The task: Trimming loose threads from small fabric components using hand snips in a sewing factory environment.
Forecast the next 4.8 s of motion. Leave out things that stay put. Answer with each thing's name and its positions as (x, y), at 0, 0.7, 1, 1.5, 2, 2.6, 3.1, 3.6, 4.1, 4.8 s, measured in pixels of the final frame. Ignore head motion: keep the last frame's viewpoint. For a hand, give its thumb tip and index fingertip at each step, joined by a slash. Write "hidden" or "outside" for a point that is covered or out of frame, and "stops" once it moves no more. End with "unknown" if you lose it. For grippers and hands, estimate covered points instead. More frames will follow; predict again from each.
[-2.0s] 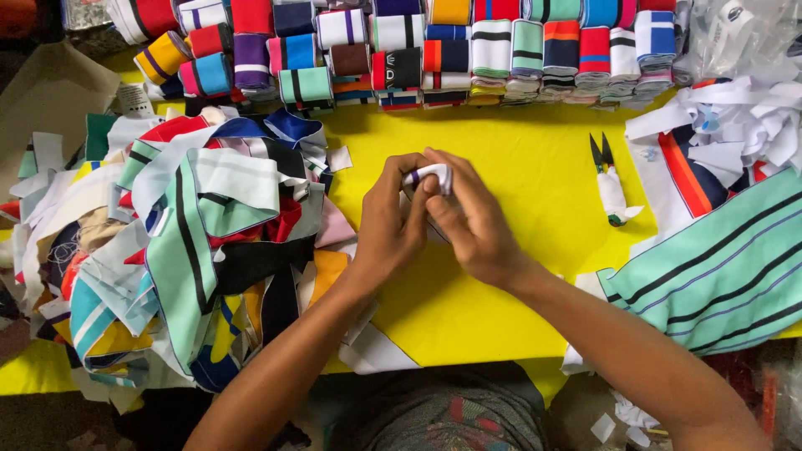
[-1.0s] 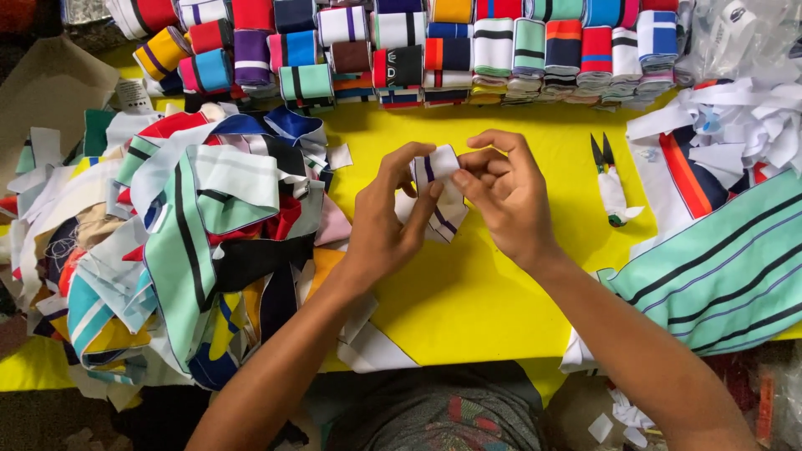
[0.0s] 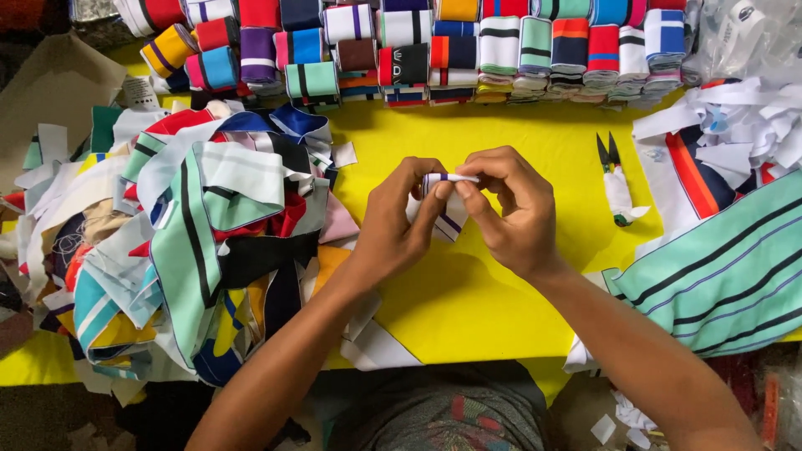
white fabric strip with purple stripe: (447, 184) (443, 168) (447, 165) (451, 183) (436, 173) (442, 165) (445, 163) (452, 177) (443, 171) (445, 157)
left hand: (443, 188)/(448, 175) (437, 181)/(413, 129) (434, 183)/(438, 161) (439, 182)/(444, 167) (430, 185)/(429, 170) (435, 182)/(435, 154) (433, 181)/(443, 166) (441, 188)/(448, 174) (436, 181)/(432, 151) (435, 183)/(441, 156)
right hand: (463, 185)/(462, 174) (464, 181)/(477, 151) (467, 177)/(468, 166) (465, 179)/(469, 169) (455, 182)/(454, 161) (460, 186)/(461, 173) (455, 184)/(455, 169) (467, 184)/(468, 168) (462, 184)/(461, 169) (455, 183)/(455, 160)

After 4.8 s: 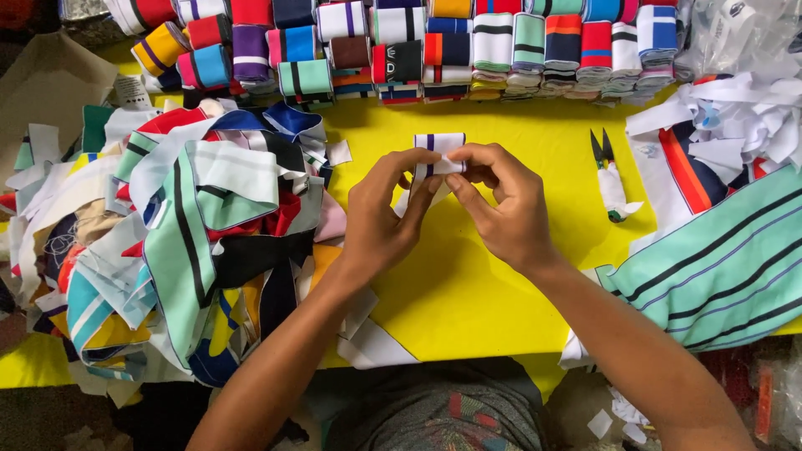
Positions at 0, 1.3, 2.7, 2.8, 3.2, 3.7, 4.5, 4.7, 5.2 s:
white fabric strip with purple stripe: (440, 154) (431, 172) (442, 183) (443, 181) (439, 173) (435, 174) (441, 172) stops
left hand: (430, 180)/(436, 153) (426, 181)/(427, 164) (439, 187)/(439, 170) (438, 187)/(445, 174) (427, 177)/(429, 161) (423, 175)/(409, 153) (431, 180)/(434, 165) stops
right hand: (450, 180)/(450, 157) (452, 177)/(429, 172) (463, 182)/(457, 173) (463, 180)/(457, 170) (463, 176)/(452, 169) (451, 186)/(449, 177) (457, 178)/(459, 167) (454, 181)/(453, 167) (457, 178)/(458, 156)

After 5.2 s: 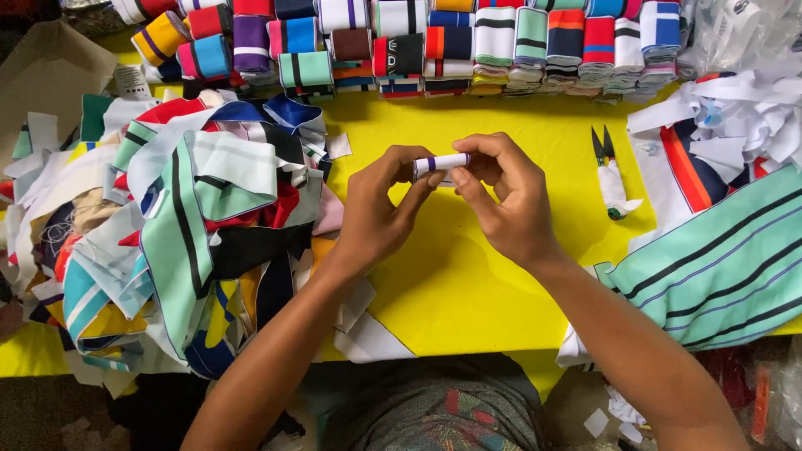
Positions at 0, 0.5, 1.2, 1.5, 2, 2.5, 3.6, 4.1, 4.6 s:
white fabric strip with purple stripe: (441, 164) (437, 179) (442, 175) (437, 177) (434, 172) (452, 166) (640, 32) (632, 24) hidden
left hand: (432, 178)/(434, 158) (434, 188)/(441, 169) (433, 171)/(430, 141) (436, 178)/(439, 162) (437, 173)/(437, 155) (456, 193)/(453, 177) (543, 190)/(533, 185) (595, 120)/(635, 55) (541, 184)/(553, 173)
right hand: (457, 171)/(457, 148) (454, 175)/(445, 166) (453, 181)/(453, 166) (453, 185)/(452, 168) (447, 184)/(458, 126) (462, 166)/(475, 117) (654, 14)/outside (626, 18)/(641, 11) (586, 55)/(583, 45)

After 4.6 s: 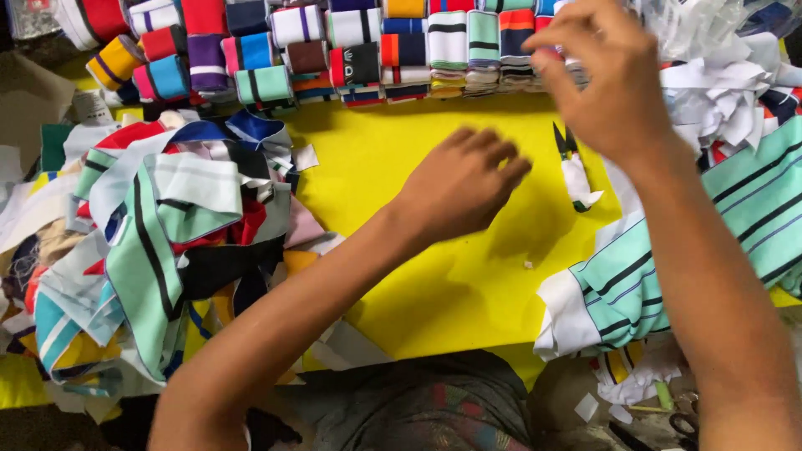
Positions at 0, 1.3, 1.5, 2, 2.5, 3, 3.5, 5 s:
blue, black and pink striped fabric strip: hidden (398, 255) (422, 232) (424, 171) (430, 216) (452, 201) (472, 186) (424, 180)
black and white fabric strip: hidden hidden hidden (300, 309) (300, 309) (387, 267) (375, 279) (375, 279)
left hand: (505, 179)/(516, 168) (417, 268)/(410, 243) (387, 259)/(394, 234) (275, 238)/(283, 216) (353, 245)/(342, 240) (418, 175)/(407, 178) (397, 148)/(398, 133) (384, 180)/(377, 188)
right hand: (537, 50)/(532, 41) (426, 247)/(441, 239) (474, 219)/(490, 211) (588, 82)/(589, 99) (516, 106)/(526, 120) (512, 117)/(525, 130) (554, 100)/(548, 113) (478, 187)/(469, 143)

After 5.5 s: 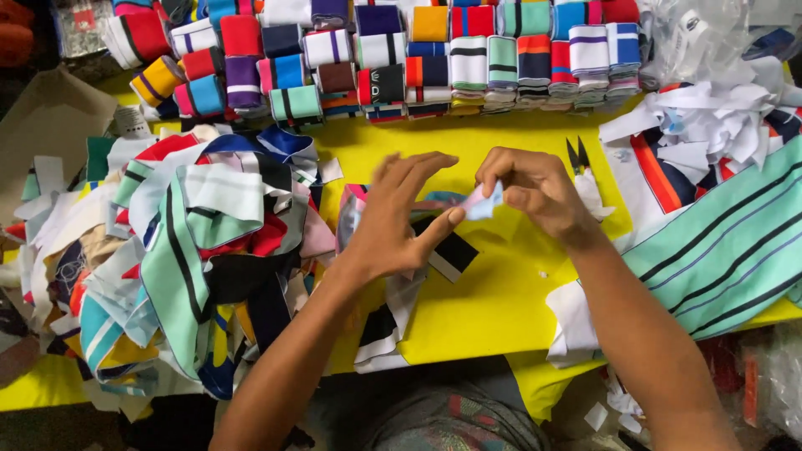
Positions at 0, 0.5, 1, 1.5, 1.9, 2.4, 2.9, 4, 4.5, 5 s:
blue, black and pink striped fabric strip: (466, 204) (469, 204) (448, 204) (440, 207) (441, 205) (441, 210) (436, 224) (424, 223) (418, 222) (418, 219)
thread snips with white-wrapped handle: (585, 183) (585, 183) (585, 183) (585, 183) (585, 183) (585, 183) (585, 183) (591, 182) (494, 168) (484, 191)
left hand: (458, 215)/(457, 158) (463, 225)/(465, 186) (447, 197)/(449, 186) (427, 203)/(439, 188) (423, 190)/(441, 201) (440, 182)/(449, 192) (441, 208)/(425, 185) (428, 194)/(446, 191) (433, 197)/(443, 185) (433, 192)/(439, 179)
right hand: (504, 196)/(486, 195) (475, 187)/(471, 162) (459, 214)/(456, 194) (453, 205)/(456, 189) (459, 178)/(457, 205) (454, 190)/(454, 181) (450, 188)/(428, 186) (587, 181)/(589, 154) (509, 161)/(488, 149) (471, 195)/(457, 181)

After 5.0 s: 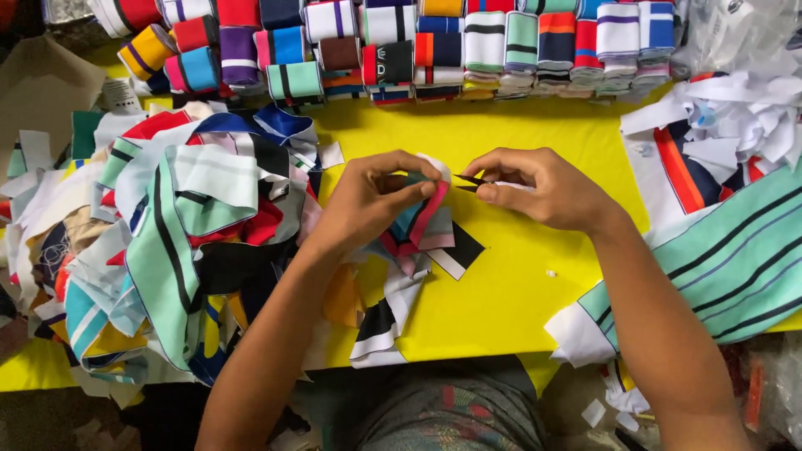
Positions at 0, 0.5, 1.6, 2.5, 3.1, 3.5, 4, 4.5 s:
left hand: (437, 185)/(443, 171) (440, 194)/(449, 188) (445, 194)/(455, 174) stops
right hand: (477, 189)/(463, 173) (474, 207)/(463, 199) (474, 196)/(462, 190) (474, 186)/(458, 186) (475, 190)/(462, 186) (473, 188)/(457, 186) stops

